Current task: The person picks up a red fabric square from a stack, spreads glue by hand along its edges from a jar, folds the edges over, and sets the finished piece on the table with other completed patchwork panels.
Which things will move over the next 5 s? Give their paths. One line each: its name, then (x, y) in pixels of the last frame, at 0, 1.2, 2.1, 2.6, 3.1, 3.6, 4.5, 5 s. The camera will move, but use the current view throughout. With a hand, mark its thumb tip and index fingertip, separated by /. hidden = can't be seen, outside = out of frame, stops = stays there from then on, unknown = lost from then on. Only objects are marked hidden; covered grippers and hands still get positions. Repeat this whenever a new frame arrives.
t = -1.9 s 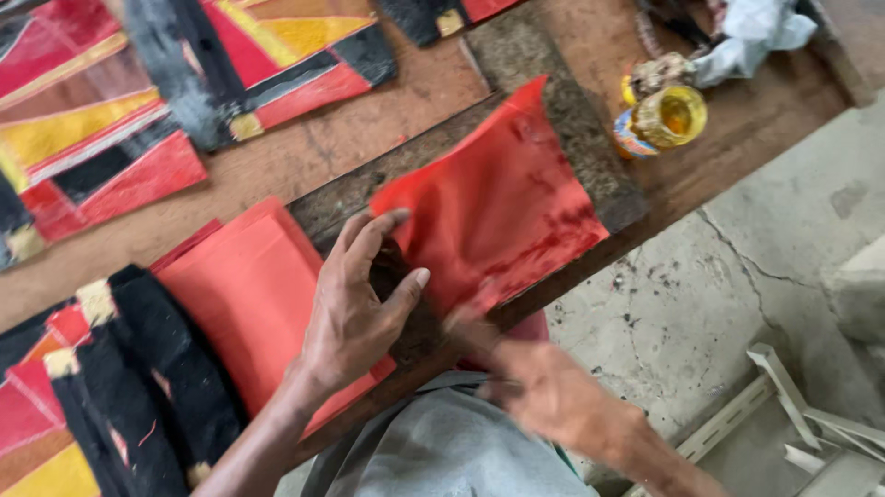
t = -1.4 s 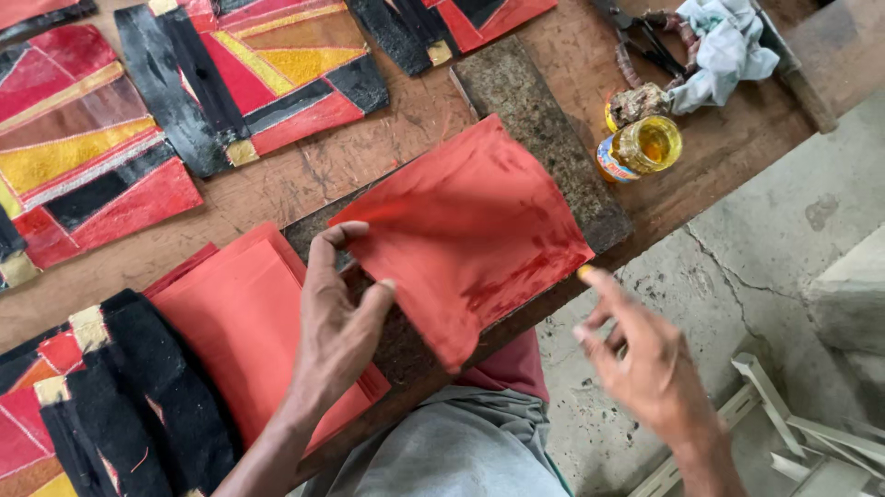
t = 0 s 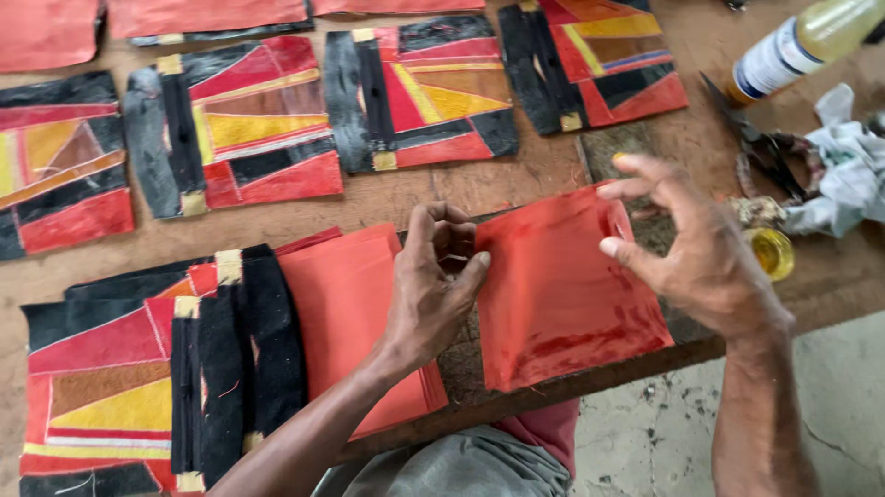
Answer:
red fabric square with glued edges: (570, 287) (568, 282) (622, 70) (601, 31) (601, 35) (593, 29) (633, 25) (686, 35)
left hand: (483, 255)/(460, 222) (476, 245)/(461, 197) (529, 23)/(532, 1) outside outside outside outside outside
right hand: (608, 243)/(627, 155) (649, 188)/(642, 127) outside outside outside unknown

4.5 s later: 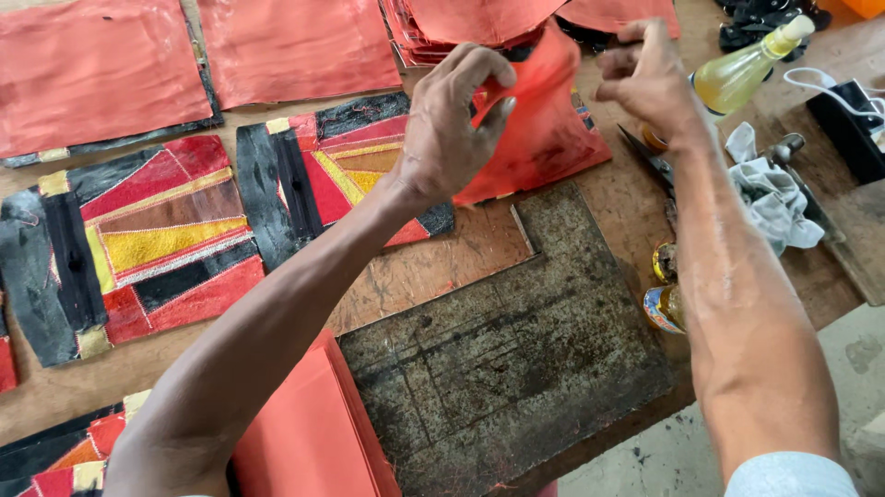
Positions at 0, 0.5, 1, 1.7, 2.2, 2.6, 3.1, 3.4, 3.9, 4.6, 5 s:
red fabric square with glued edges: (539, 127) (581, 180) (579, 184) (554, 223) (585, 182) (524, 127) (516, 116) (516, 117) (513, 119) stops
left hand: (507, 99)/(500, 79) (603, 78)/(622, 46) outside (509, 100)/(524, 75) (481, 154)/(488, 120) (444, 108)/(445, 84) (434, 92)/(433, 78) (424, 90)/(433, 78) (417, 88)/(430, 79) (402, 67)/(410, 61) (436, 116)/(439, 82)
right hand: (588, 84)/(614, 21) (678, 35)/(655, 15) (871, 171)/(742, 68) (791, 194)/(781, 116) (675, 85)/(700, 44) (582, 40)/outside (556, 24)/outside unknown

